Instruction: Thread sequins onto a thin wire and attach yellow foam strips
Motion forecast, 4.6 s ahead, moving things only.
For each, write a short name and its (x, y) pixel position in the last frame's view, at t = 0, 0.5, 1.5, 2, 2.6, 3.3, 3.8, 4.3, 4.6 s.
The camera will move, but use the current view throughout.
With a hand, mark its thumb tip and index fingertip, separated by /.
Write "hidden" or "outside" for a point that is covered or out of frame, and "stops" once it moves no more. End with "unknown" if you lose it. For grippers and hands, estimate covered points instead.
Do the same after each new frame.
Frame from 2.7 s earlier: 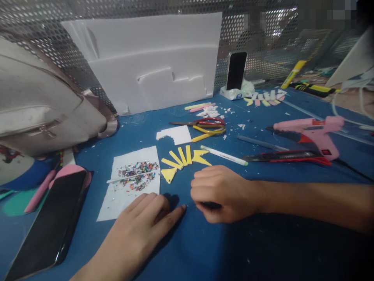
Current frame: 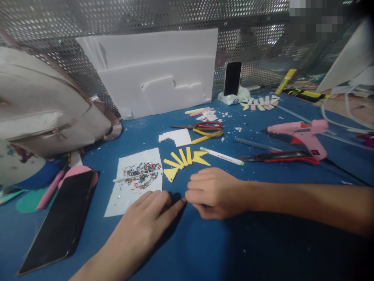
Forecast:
left hand: (174, 213)/(185, 199) (174, 213)/(187, 201) (174, 214)/(185, 203) (173, 216)/(185, 204) (169, 210)/(181, 199) (163, 205)/(173, 201) (165, 201)/(174, 201) (169, 205)/(174, 201) (171, 207)/(173, 201)
right hand: (196, 203)/(201, 203) (195, 204)/(198, 204) (194, 204)/(203, 205) (194, 197)/(206, 205) (193, 219)/(193, 203) (215, 220)/(216, 217) (209, 204)/(213, 211) (194, 201)/(195, 204) (191, 203)/(185, 206)

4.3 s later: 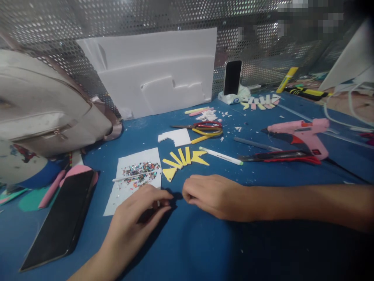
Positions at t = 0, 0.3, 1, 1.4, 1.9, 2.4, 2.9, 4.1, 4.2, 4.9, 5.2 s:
left hand: (166, 205)/(171, 201) (168, 207)/(171, 201) (169, 209)/(173, 197) (169, 209)/(172, 196) (168, 209)/(174, 199) (169, 211)/(175, 200) (173, 214)/(182, 201) (174, 215)/(181, 202) (174, 216)/(180, 202) (177, 214)/(181, 197) (169, 209)/(171, 193)
right hand: (191, 201)/(193, 204) (189, 202)/(183, 205) (192, 208)/(193, 211) (195, 206)/(198, 211) (195, 208)/(198, 211) (195, 208)/(198, 211) (194, 210)/(197, 212) (190, 212)/(191, 210) (190, 213)/(191, 211) (189, 212)/(191, 213) (189, 210)/(190, 210)

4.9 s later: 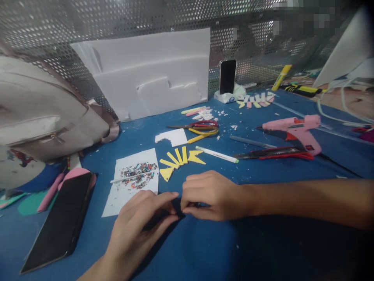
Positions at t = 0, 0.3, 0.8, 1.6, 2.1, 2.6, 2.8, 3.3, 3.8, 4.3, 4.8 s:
thin wire with sequins: (181, 214) (178, 209) (180, 210) (181, 210) (181, 210) (182, 213) hidden hidden hidden (192, 203) (181, 185)
left hand: (173, 212)/(176, 196) (165, 208)/(167, 193) (165, 208)/(168, 192) (165, 209)/(167, 194) (165, 209)/(166, 193) (171, 214)/(177, 202) (173, 218)/(178, 203) (175, 218)/(175, 201) (168, 209)/(171, 198) (152, 193)/(159, 185) (145, 192)/(149, 185)
right hand: (185, 211)/(187, 211) (185, 209)/(186, 208) (189, 210)/(190, 212) (191, 210)/(191, 212) (191, 210)/(191, 213) (188, 213)/(190, 214) (188, 215)/(188, 215) (188, 225)/(177, 218) (189, 224)/(187, 218) (190, 212)/(186, 204) (193, 187)/(193, 186)

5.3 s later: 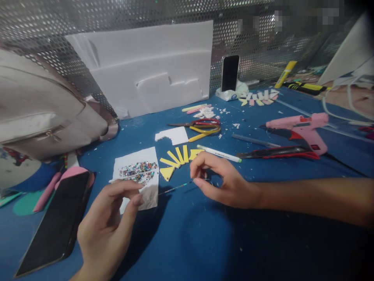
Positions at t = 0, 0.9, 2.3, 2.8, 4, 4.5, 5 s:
thin wire with sequins: (180, 186) (181, 181) (181, 207) hidden hidden hidden hidden
left hand: (137, 195)/(139, 190) (136, 194)/(137, 188) (165, 219)/(177, 218) (168, 242)/(187, 233) (138, 183)/(141, 184) (135, 183)/(138, 183) (135, 183)/(138, 184)
right hand: (198, 180)/(194, 179) (198, 164)/(195, 164) (187, 217)/(175, 213) (186, 226)/(185, 231) (187, 208)/(186, 212) stops

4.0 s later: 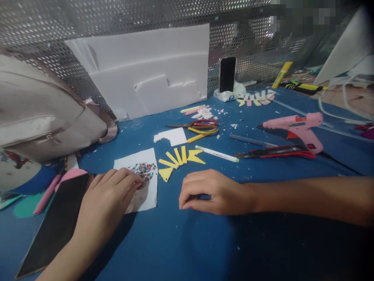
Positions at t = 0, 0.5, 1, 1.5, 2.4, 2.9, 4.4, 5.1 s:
left hand: (137, 184)/(140, 185) (135, 184)/(138, 185) (134, 184)/(138, 185) (138, 184)/(137, 186) (138, 180)/(139, 183) (137, 180)/(139, 183) (150, 190)/(154, 194) (147, 189)/(150, 192)

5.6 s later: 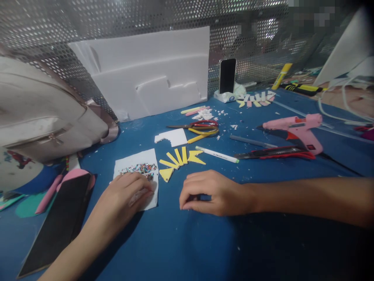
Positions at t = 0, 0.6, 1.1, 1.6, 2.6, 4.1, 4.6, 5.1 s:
thin wire with sequins: hidden (190, 188) (198, 182) (185, 197) (180, 206) hidden (180, 218) (185, 207)
left hand: (149, 190)/(152, 193) (152, 192)/(150, 195) (146, 192)/(146, 196) (160, 204)/(163, 202) (167, 211)/(171, 213) (176, 228)/(181, 235) (170, 217)/(173, 224) (145, 187)/(147, 188)
right hand: (185, 208)/(185, 212) (184, 173)/(184, 177) (184, 165)/(185, 170) (187, 196)/(189, 198) (187, 207)/(191, 208) (192, 207)/(188, 208) (185, 215)/(185, 217) (184, 205)/(186, 208)

